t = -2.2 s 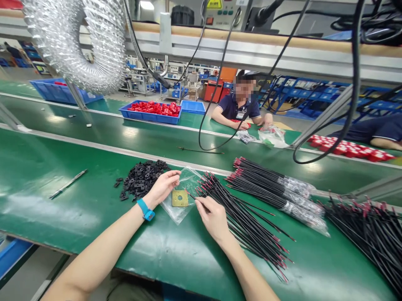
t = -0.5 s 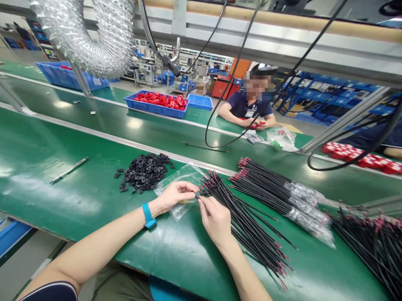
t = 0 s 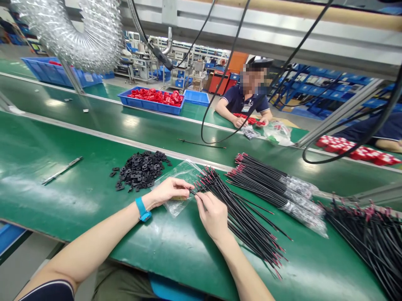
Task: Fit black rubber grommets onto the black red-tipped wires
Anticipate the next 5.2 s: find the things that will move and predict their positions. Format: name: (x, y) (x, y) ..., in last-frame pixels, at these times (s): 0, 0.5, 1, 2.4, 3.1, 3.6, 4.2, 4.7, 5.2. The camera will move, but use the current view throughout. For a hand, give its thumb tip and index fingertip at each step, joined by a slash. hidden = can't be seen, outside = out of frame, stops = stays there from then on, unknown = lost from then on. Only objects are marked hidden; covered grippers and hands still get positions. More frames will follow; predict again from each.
black red-tipped wire: (231, 233) (232, 236) (231, 235) (236, 235) (219, 220) stops
black rubber grommet: (193, 191) (194, 199) (194, 192) (198, 197) (191, 199) stops
black red-tipped wire: hidden hidden hidden hidden hidden (249, 222) (247, 228) (245, 226) (235, 234)
black rubber grommet: hidden hidden hidden hidden (186, 180) (187, 182) (187, 184) (190, 184) (195, 196)
left hand: (191, 194)/(194, 189) (194, 202)/(198, 199) (195, 197)/(196, 188) (185, 179)/(185, 179) (186, 182)/(187, 183) (187, 183)/(187, 185) (187, 185)/(188, 186) (190, 186)/(191, 185) (195, 198)/(195, 195)
right hand: (199, 198)/(195, 195) (197, 199)/(194, 209) (197, 197)/(193, 197) (201, 194)/(201, 197) (216, 186)/(217, 188) (216, 187)/(215, 186) (215, 190)/(213, 190) (211, 191)/(209, 190) (199, 198)/(195, 199)

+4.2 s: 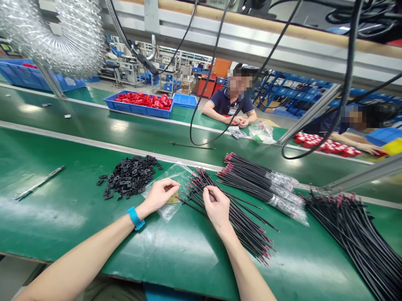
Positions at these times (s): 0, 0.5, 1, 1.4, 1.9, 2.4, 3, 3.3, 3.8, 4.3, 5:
black red-tipped wire: (237, 224) (235, 222) (226, 230) (224, 225) (238, 212) (242, 209) (244, 204) (243, 209) (244, 207) (238, 207) hidden
black rubber grommet: (178, 186) (181, 186) (187, 197) (187, 194) hidden hidden (220, 172) (219, 173) (209, 179) hidden hidden
left hand: (178, 187)/(180, 188) (181, 188)/(183, 187) (187, 199)/(187, 197) (186, 195)/(187, 191) (155, 172)/(157, 170) (156, 174)/(155, 174) stops
right hand: (206, 190)/(204, 190) (202, 192)/(200, 190) (191, 199)/(187, 201) (192, 197)/(187, 196) (207, 184)/(207, 181) (212, 175)/(210, 176) (222, 176)/(218, 177) (221, 176)/(217, 178) (212, 181)/(209, 186) (209, 181)/(208, 181) (207, 184)/(209, 185)

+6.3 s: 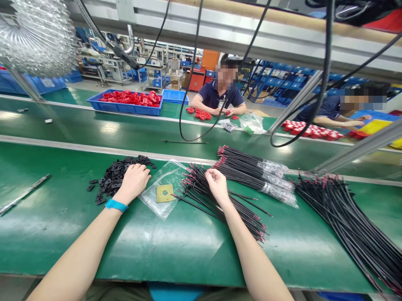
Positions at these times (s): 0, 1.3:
right hand: (205, 172)/(206, 175) (206, 188)/(212, 176)

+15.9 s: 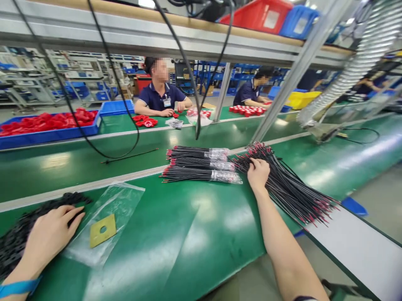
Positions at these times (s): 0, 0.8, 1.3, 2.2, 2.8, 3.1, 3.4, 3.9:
plastic-wrapped bundle of black wires: (202, 175) (202, 175) (200, 207) (197, 263) (182, 260) (175, 218) (176, 216) (182, 225)
left hand: (77, 213)/(82, 211) (80, 213)/(83, 209) (69, 214)/(74, 205) (180, 300)/(184, 272) (184, 228)/(186, 221) (172, 196)/(173, 195) (171, 193)/(172, 194) (177, 201)/(178, 201)
right hand: (252, 164)/(249, 160) (191, 183)/(200, 174) (188, 213)/(201, 210) (199, 293)/(201, 290) outside/(180, 282) (184, 296)/(181, 278) (195, 278)/(191, 286) outside

